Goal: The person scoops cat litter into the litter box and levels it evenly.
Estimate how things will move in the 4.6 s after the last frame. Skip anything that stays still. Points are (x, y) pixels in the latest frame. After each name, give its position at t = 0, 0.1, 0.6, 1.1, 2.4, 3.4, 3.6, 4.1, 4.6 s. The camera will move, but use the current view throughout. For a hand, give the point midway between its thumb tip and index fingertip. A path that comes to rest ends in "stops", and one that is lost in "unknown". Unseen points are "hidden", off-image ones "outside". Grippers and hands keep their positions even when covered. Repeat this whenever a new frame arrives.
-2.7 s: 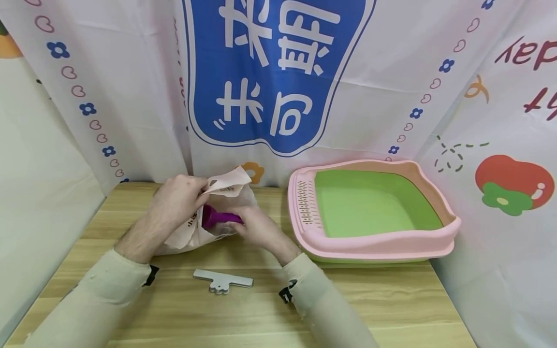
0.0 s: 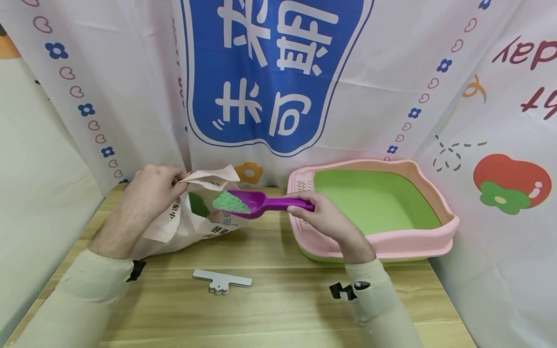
purple plastic scoop: (262, 204) (265, 203) (281, 197) (300, 187) (347, 179) (362, 186) (363, 187) (366, 190) (368, 192)
right hand: (278, 205) (281, 205) (297, 201) (315, 192) (360, 186) (372, 190) (372, 191) stops

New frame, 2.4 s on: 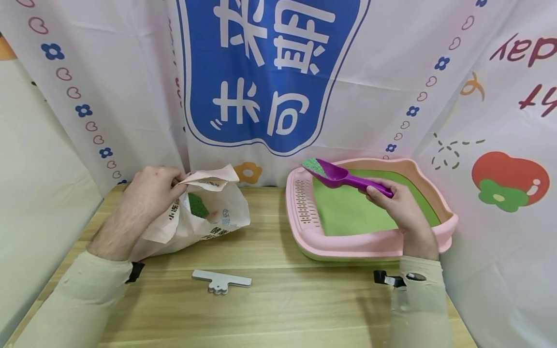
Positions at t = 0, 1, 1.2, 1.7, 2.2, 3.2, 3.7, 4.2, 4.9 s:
purple plastic scoop: (346, 178) (360, 185) (362, 186) (364, 188) (367, 190) (372, 193) (376, 192) (381, 191) (386, 191)
right hand: (358, 185) (370, 188) (370, 190) (370, 191) (371, 193) (377, 194) (380, 193) (383, 193) (387, 194)

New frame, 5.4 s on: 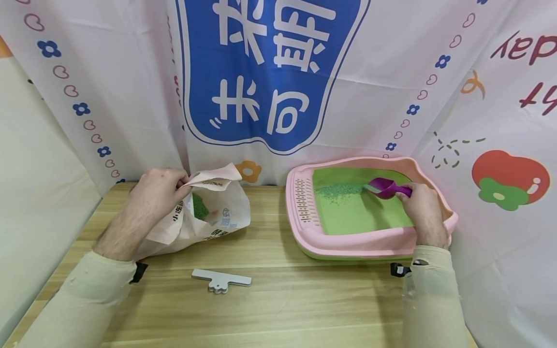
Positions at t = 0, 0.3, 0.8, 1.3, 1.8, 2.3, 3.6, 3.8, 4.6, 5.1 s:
purple plastic scoop: (389, 189) (391, 189) (393, 188) (392, 187) (381, 184) (371, 183) (351, 183) (345, 182) (305, 192) (289, 199)
pale pink cat litter bag: (197, 215) (197, 215) (197, 215) (197, 214) (198, 214) (203, 211) (209, 209) stops
left hand: (182, 186) (182, 186) (183, 186) (182, 186) (184, 187) (185, 192) (187, 192) stops
right hand: (389, 192) (391, 192) (392, 193) (391, 192) (382, 188) (374, 187) (360, 189) (355, 189) (316, 196) (297, 202)

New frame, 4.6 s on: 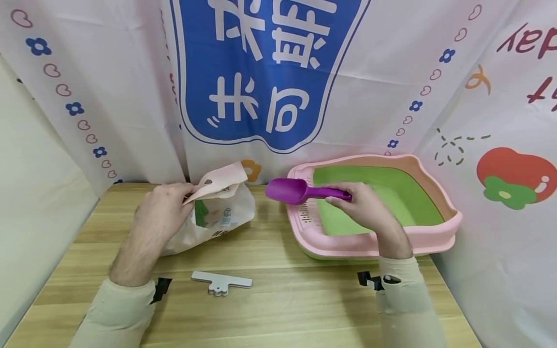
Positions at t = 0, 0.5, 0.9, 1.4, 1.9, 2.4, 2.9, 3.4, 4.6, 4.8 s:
purple plastic scoop: (305, 192) (289, 200) (290, 200) (288, 202) (271, 207) (249, 212) (240, 226) (237, 230) (221, 224) (219, 223)
left hand: (189, 195) (189, 195) (188, 195) (187, 196) (188, 196) (189, 196) (193, 203) stops
right hand: (317, 196) (298, 202) (299, 202) (297, 205) (280, 208) (254, 214) (244, 227) (240, 230) unknown

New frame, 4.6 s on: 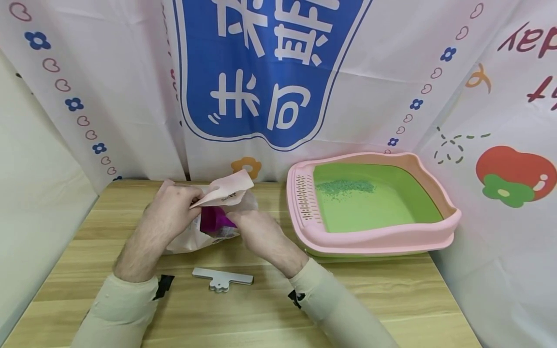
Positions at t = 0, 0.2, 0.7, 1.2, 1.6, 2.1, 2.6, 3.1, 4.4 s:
purple plastic scoop: (222, 221) (220, 220) (218, 232) (219, 225) (220, 220) (225, 211) (231, 208) (235, 205) (243, 209)
pale pink cat litter bag: (212, 215) (212, 214) (211, 214) (210, 214) (206, 213) (201, 211) stops
left hand: (195, 204) (195, 204) (195, 203) (194, 202) (191, 195) (183, 195) stops

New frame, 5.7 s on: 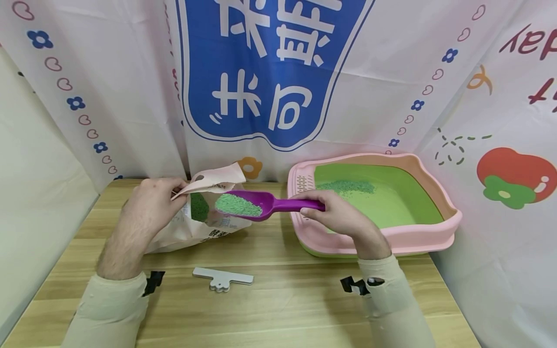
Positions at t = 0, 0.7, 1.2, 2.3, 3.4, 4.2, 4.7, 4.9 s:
purple plastic scoop: (271, 205) (292, 192) (308, 185) (339, 178) (359, 184) (364, 190) stops
right hand: (289, 207) (309, 197) (323, 192) (350, 186) (368, 189) (371, 195) stops

